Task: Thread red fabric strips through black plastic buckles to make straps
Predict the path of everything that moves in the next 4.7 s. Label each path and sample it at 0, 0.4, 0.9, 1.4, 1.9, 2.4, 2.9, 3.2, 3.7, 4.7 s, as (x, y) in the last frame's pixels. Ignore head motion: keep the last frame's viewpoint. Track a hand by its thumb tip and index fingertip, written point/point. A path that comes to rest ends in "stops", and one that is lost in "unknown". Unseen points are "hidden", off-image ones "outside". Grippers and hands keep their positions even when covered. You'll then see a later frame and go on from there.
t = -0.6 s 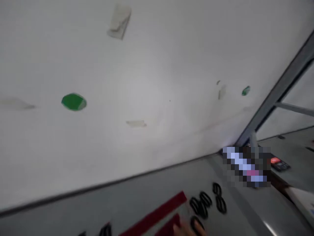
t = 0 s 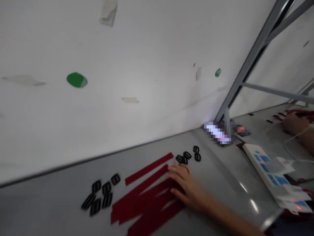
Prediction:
red fabric strip: (145, 196) (145, 196) (145, 196) (152, 201) (149, 196) (150, 189) (147, 192) (146, 194) (146, 199) (154, 199)
black plastic slider buckle: (107, 200) (107, 200) (107, 200) (110, 203) (121, 203) (124, 189) (126, 191) (125, 192) (141, 193) (147, 199)
right hand: (173, 189)/(167, 177) (183, 183)/(178, 185) (168, 210)/(166, 202) (165, 206)/(163, 203) (155, 200)/(154, 198) (154, 190)/(154, 191) (152, 195)/(154, 197) (151, 197)/(151, 195) (151, 203)/(148, 195) (154, 191)/(158, 186)

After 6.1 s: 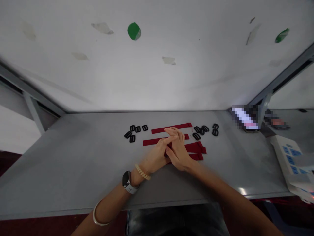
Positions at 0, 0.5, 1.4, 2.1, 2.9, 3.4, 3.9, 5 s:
black plastic slider buckle: (167, 139) (167, 136) hidden (159, 139) hidden hidden (160, 140) (166, 141)
black plastic loop buckle: (197, 129) (197, 129) (197, 129) (204, 128) (175, 139) (171, 139) (168, 140) hidden
left hand: (176, 154)/(179, 137) (169, 142)/(159, 125) (169, 144)/(172, 136) (168, 140)/(168, 135) (171, 143)/(170, 137) (169, 144)/(169, 136) (161, 145)/(161, 138) (166, 143)/(168, 137)
right hand: (166, 146)/(164, 130) (172, 133)/(169, 133) (171, 139)/(172, 133) (202, 133)/(201, 127) (176, 144)/(173, 136) (173, 142)/(172, 136) (177, 138)/(177, 133) (170, 139)/(169, 134)

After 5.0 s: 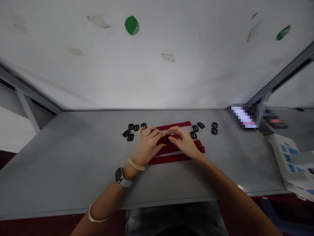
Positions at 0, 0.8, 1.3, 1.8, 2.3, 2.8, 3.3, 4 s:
left hand: (165, 142)/(167, 135) (162, 140)/(165, 134) (165, 141)/(169, 137) (165, 141)/(168, 135) (164, 142)/(169, 126) (162, 138)/(165, 124) (163, 139)/(165, 126) (166, 139)/(161, 139)
right hand: (168, 138)/(168, 133) (165, 142)/(165, 141) (169, 138)/(168, 140) (171, 136)/(172, 137) (173, 137)/(170, 139) (167, 138)/(169, 133) (165, 145)/(163, 133) (168, 141)/(166, 136)

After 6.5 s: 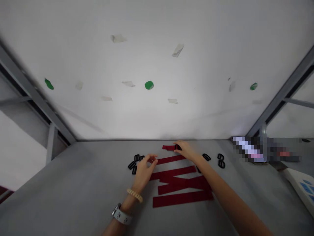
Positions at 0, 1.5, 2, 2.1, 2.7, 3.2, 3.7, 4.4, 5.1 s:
red fabric strip: (173, 159) (181, 164) (179, 167) (179, 166) (178, 170) (178, 169) (169, 171) (176, 167) (174, 167)
black plastic slider buckle: hidden (163, 163) (169, 166) (168, 165) (170, 167) (170, 167) (176, 169) (172, 169) (174, 172)
left hand: (156, 160)/(157, 158) (163, 165)/(163, 158) (169, 170)/(170, 160) (169, 169)/(169, 159) (170, 171)/(171, 160) (170, 170)/(171, 160) (174, 174)/(173, 156) (177, 174)/(173, 163) (174, 176)/(177, 170)
right hand: (174, 149)/(172, 144) (180, 160)/(182, 164) (181, 163)/(181, 166) (181, 163)/(182, 165) (179, 166)/(179, 170) (179, 165)/(180, 169) (175, 170)/(175, 163) (177, 164)/(179, 167) (176, 172)/(181, 175)

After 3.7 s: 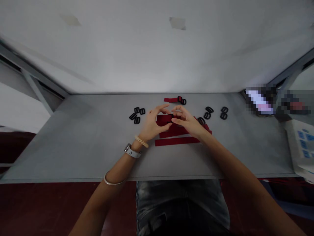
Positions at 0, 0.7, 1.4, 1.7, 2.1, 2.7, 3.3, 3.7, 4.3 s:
red fabric strip: (165, 119) (173, 116) (171, 117) (172, 124) (172, 120) (173, 115) (170, 120) (172, 117) (166, 114)
black plastic slider buckle: (172, 117) (169, 118) (170, 121) (170, 120) (169, 118) (168, 115) (164, 118) (162, 120) (158, 116)
left hand: (171, 123)/(170, 106) (173, 124)/(170, 114) (170, 126)/(174, 120) (175, 126)/(176, 122) (179, 129)/(179, 127) (169, 119)/(166, 112) (174, 125)/(174, 117) (171, 120)/(170, 114) (161, 118)/(162, 115)
right hand: (171, 119)/(172, 113) (174, 113)/(176, 117) (172, 122)/(178, 124) (168, 122)/(168, 115) (171, 122)/(168, 109) (179, 113)/(179, 108) (173, 121)/(175, 115) (202, 115)/(199, 113) (202, 113)/(198, 113)

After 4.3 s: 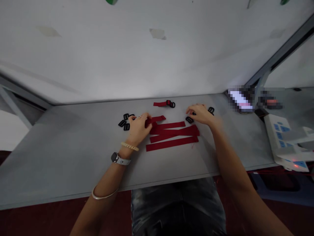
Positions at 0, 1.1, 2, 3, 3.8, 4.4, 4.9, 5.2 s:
red fabric strip: (156, 119) (155, 128) (160, 125) (156, 127) (160, 114) (157, 124) stops
black plastic slider buckle: (148, 122) hidden hidden (144, 143) (145, 119) (153, 121) (159, 123) (160, 123)
black plastic loop buckle: hidden (190, 107) (165, 122) (158, 121) (174, 107) (158, 127) (165, 129) (164, 129)
left hand: (150, 123)/(152, 120) (157, 128)/(157, 128) (161, 124)/(159, 130) (159, 122)/(155, 131) (150, 123)/(148, 117) (156, 124)/(157, 119) (161, 128)/(161, 120) (163, 128)/(162, 120)
right hand: (191, 115)/(187, 115) (191, 104)/(190, 105) (165, 119)/(162, 118) (161, 120)/(158, 118) (176, 106)/(173, 104) (166, 117)/(163, 115) (163, 123)/(167, 118) (163, 121)/(167, 118)

